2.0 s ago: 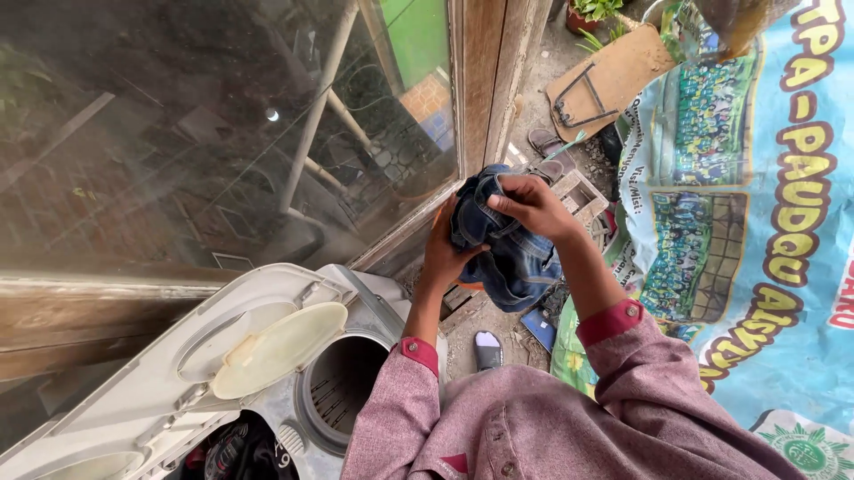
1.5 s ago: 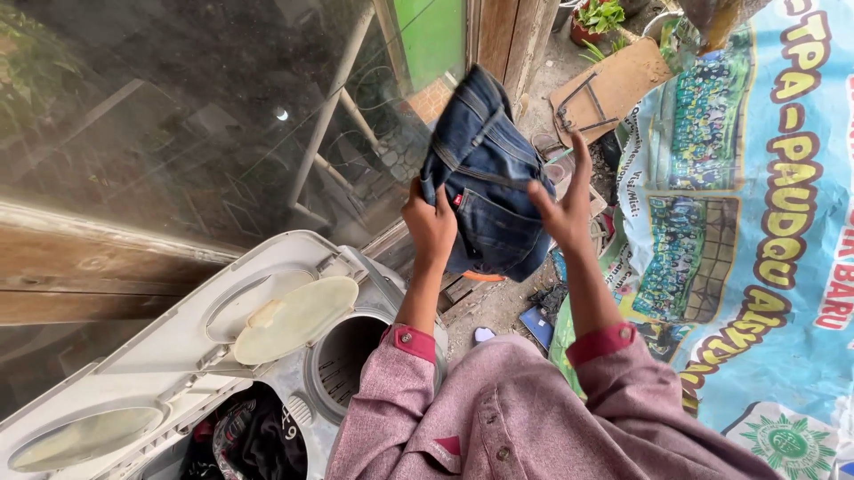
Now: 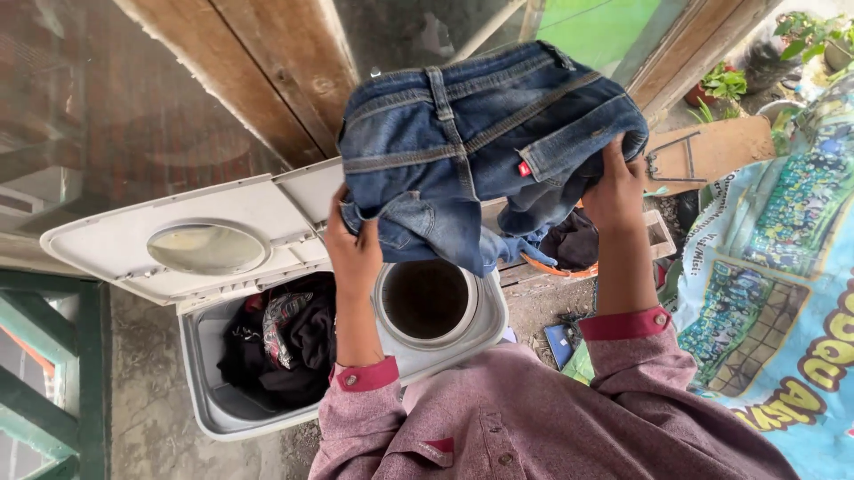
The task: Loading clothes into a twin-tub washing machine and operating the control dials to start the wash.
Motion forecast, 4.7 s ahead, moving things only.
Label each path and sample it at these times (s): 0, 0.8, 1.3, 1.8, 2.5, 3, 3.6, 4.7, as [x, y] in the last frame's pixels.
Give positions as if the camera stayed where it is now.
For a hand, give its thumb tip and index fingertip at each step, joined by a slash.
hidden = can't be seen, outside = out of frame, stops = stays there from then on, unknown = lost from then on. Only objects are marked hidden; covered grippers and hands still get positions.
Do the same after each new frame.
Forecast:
blue denim jeans: [474, 153] [386, 214] [259, 284] [215, 325] [264, 269] [206, 286] [197, 318] [290, 339]
left hand: [371, 203]/[356, 181] [267, 262]/[223, 247] [69, 347]/[54, 356] [208, 343]/[145, 310] [160, 273]/[150, 289] [74, 279]/[62, 288] [125, 349]/[124, 355] [296, 400]/[276, 347]
right hand: [616, 125]/[600, 124] [522, 113]/[520, 113] [392, 178]/[383, 171] [193, 296]/[205, 287] [329, 343]/[311, 313] [330, 349]/[324, 317] [229, 285]/[235, 247] [338, 365]/[307, 346]

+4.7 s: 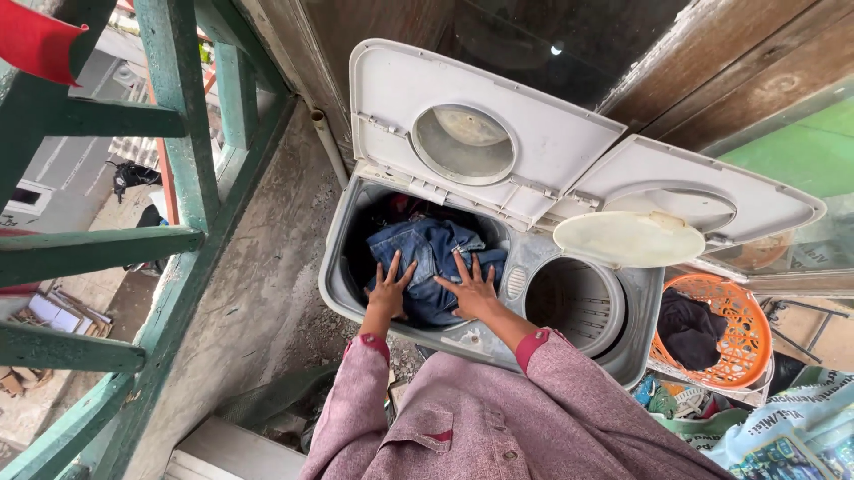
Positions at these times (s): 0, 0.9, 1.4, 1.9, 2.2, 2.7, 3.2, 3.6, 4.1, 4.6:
blue denim jeans: [430, 264] [435, 233] [430, 226] [436, 224] [437, 224] [435, 222] [438, 231] stops
left hand: [406, 320]/[417, 263] [435, 244]/[419, 219] [444, 260]/[425, 211] [433, 262]/[433, 206] [436, 269]/[430, 209] [409, 280]/[426, 223] [415, 258]/[427, 226] [405, 295]/[426, 236] [401, 268]/[423, 242] [426, 268]/[426, 243]
right hand: [455, 314]/[437, 279] [476, 243]/[479, 218] [447, 265]/[455, 223] [455, 258]/[462, 216] [459, 263]/[458, 217] [463, 293]/[462, 231] [474, 261]/[460, 233] [484, 282]/[461, 240] [477, 270]/[463, 241] [456, 261]/[464, 243]

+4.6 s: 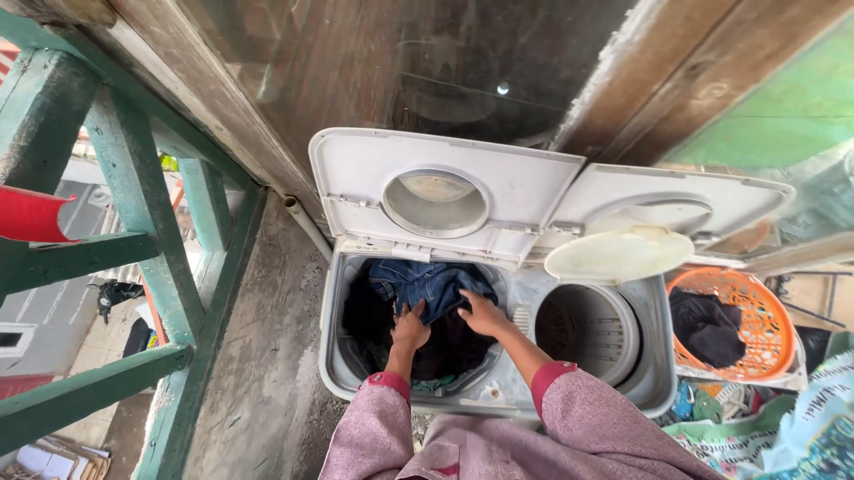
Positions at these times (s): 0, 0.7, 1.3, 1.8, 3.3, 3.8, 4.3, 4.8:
black garment with white pockets: [706, 327] [706, 327] [706, 327] [706, 327] [771, 309] [829, 306] [817, 302] outside
left hand: [429, 323]/[423, 298] [557, 308]/[559, 306] [745, 358]/[748, 345] [697, 338]/[690, 332] [744, 342]/[727, 309] [773, 308]/[761, 315] [839, 264]/[823, 274] [836, 292]/[806, 317]
right hand: [457, 309]/[460, 289] [615, 333]/[607, 321] [778, 359]/[777, 353] [723, 356]/[710, 350] [817, 318]/[813, 315] outside outside/[816, 329] outside

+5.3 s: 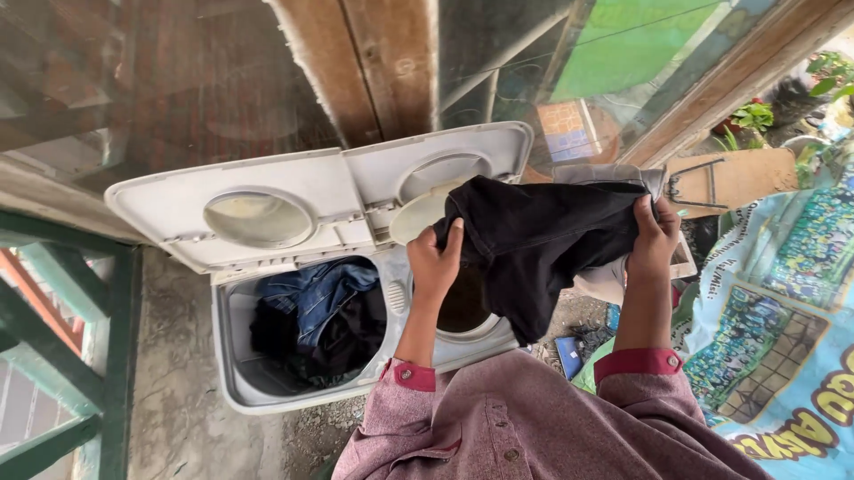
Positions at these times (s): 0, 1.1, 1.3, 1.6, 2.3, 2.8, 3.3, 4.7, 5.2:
black garment with white pockets: [547, 243] [310, 319] [327, 324] [331, 324] [330, 330] [331, 329] [328, 330] [308, 338] [308, 338]
left hand: [453, 221]/[446, 259] [216, 348]/[223, 364] [250, 345]/[239, 353] [261, 340]/[236, 346] [342, 364]/[330, 340] [342, 370]/[339, 342] [336, 363]/[336, 352] [399, 299]/[401, 292] [529, 278]/[532, 273]
right hand: [648, 197]/[642, 199] [370, 280]/[374, 266] [375, 298]/[383, 304] [371, 299]/[384, 299] [367, 347]/[364, 336] [369, 349]/[362, 329] [364, 335]/[366, 331] [446, 287]/[439, 282] [569, 262]/[560, 260]

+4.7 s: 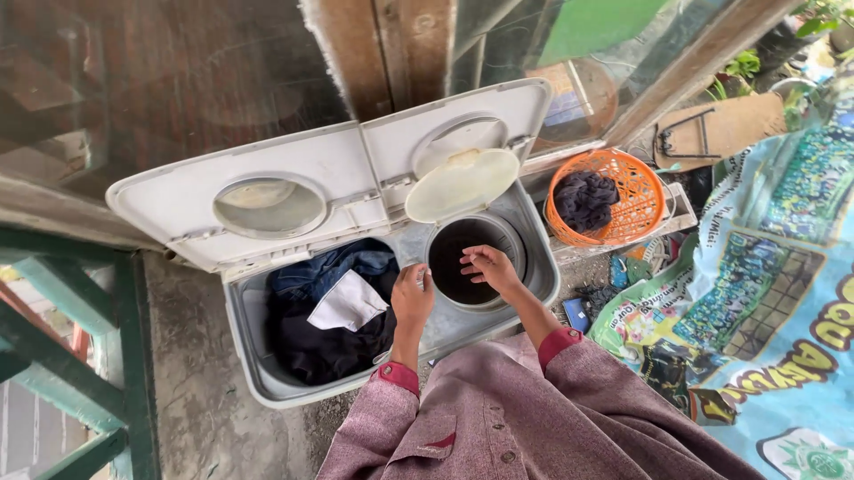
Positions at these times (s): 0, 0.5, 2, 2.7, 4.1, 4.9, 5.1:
dark purple-gray trousers: [584, 200] [584, 200] [583, 194] [625, 177] [648, 141] [488, 248] [478, 248]
left hand: [425, 273]/[426, 266] [554, 239]/[556, 234] [576, 211]/[554, 195] [596, 156]/[580, 163] [532, 129]/[533, 129] [445, 236]/[442, 229] [413, 225]/[417, 221]
right hand: [472, 256]/[463, 252] [590, 219]/[580, 218] [592, 203]/[599, 194] [665, 175]/[665, 177] [783, 65]/[767, 71] [448, 209]/[439, 210] [457, 225]/[451, 198]

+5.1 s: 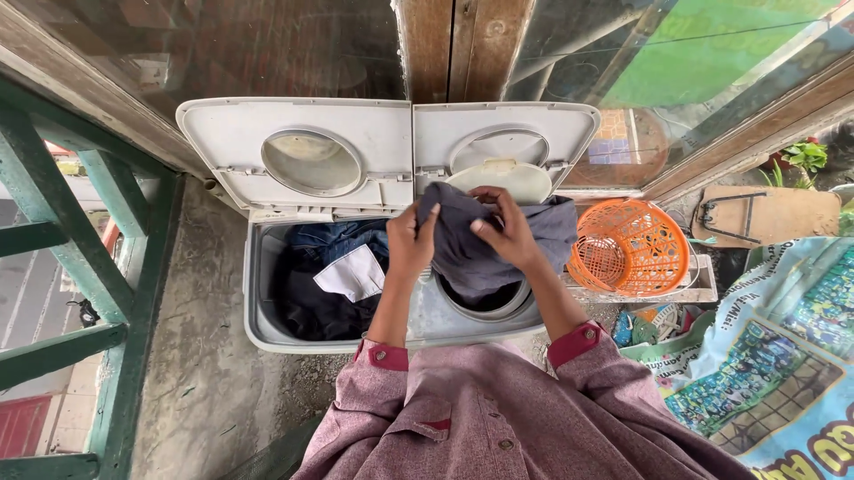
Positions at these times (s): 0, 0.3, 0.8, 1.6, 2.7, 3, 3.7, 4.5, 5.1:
dark purple-gray trousers: [487, 243] [443, 236] [405, 238] [348, 272] [390, 271] [359, 245] [330, 273] [318, 266] [342, 264]
left hand: [432, 206]/[437, 205] [366, 194]/[373, 197] [248, 240]/[273, 264] [195, 257]/[210, 260] [392, 273]/[392, 259] [275, 243]/[267, 234] [347, 283]/[317, 236] [272, 263]/[271, 245] [275, 278]/[257, 266]
right hand: [473, 216]/[475, 190] [504, 245]/[500, 226] [524, 186]/[519, 175] [434, 255]/[437, 240] [471, 280]/[465, 244] [476, 242]/[479, 233] [359, 233]/[339, 222] [340, 285]/[342, 231] [403, 227]/[411, 227]

